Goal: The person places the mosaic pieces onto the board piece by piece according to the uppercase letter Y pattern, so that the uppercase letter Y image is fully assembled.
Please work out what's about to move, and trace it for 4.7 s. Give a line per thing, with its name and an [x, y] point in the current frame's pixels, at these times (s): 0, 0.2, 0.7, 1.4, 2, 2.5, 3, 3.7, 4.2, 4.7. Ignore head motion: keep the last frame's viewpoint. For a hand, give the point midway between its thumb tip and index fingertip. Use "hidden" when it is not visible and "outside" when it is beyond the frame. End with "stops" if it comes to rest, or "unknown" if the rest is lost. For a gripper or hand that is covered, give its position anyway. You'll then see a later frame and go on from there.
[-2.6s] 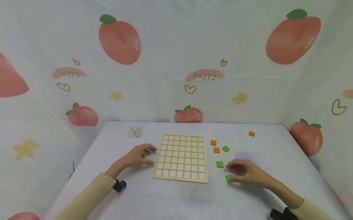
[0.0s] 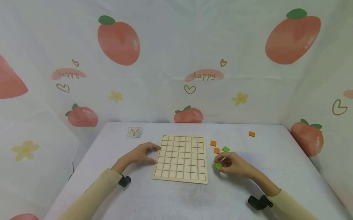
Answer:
green square mosaic tile: [218, 166] [216, 164] [212, 161] [198, 159] [183, 164] [180, 166] stops
right hand: [215, 169] [213, 166] [209, 164] [194, 162] [179, 167] [176, 169] [176, 169] [177, 169] [187, 166] [201, 162]

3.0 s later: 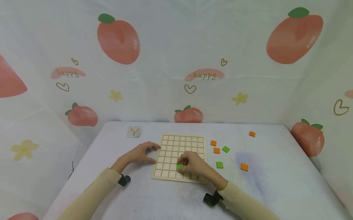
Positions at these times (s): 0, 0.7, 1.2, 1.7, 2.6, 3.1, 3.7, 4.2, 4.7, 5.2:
green square mosaic tile: [220, 165] [220, 165] [220, 165] [220, 165] [220, 165] [220, 165] [220, 165] [217, 160] [214, 154] [207, 152]
right hand: [176, 169] [177, 169] [187, 166] [201, 162] [216, 164] [218, 168] [217, 168] [215, 163] [213, 156] [205, 155]

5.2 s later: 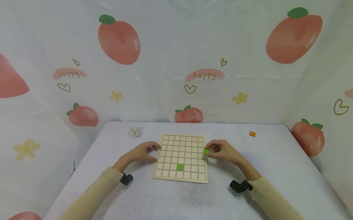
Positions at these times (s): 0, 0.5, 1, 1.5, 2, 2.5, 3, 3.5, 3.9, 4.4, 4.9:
green square mosaic tile: [207, 152] [196, 152] [187, 153] [182, 157] [181, 159] stops
right hand: [205, 154] [194, 155] [185, 156] [180, 160] [179, 161] [178, 162] [178, 162] [178, 162] [178, 162] [185, 157] [206, 157]

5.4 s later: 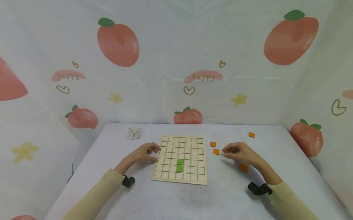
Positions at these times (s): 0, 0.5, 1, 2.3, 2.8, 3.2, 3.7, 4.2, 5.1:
green square mosaic tile: [225, 150] [225, 150] [225, 150] [227, 147] [225, 147] [217, 150] [204, 151] [193, 150] [183, 153]
right hand: [223, 155] [226, 151] [223, 151] [225, 150] [224, 149] [215, 152] [202, 153] [191, 153] [180, 156]

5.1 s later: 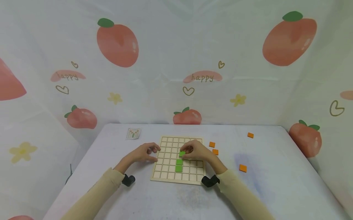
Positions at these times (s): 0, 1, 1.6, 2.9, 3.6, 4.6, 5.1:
right hand: [179, 156] [177, 158] [177, 157] [191, 152] [213, 152] stops

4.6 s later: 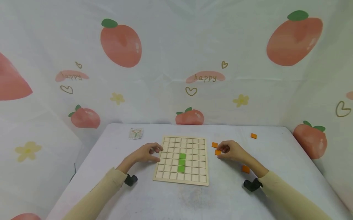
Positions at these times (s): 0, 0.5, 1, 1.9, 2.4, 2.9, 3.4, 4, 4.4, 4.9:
orange square mosaic tile: [218, 153] [219, 152] [215, 150] [198, 145] [191, 144] [181, 143] [174, 142] [172, 143] stops
right hand: [216, 155] [217, 154] [214, 152] [196, 147] [189, 146] [178, 145] [172, 144] [169, 145] stops

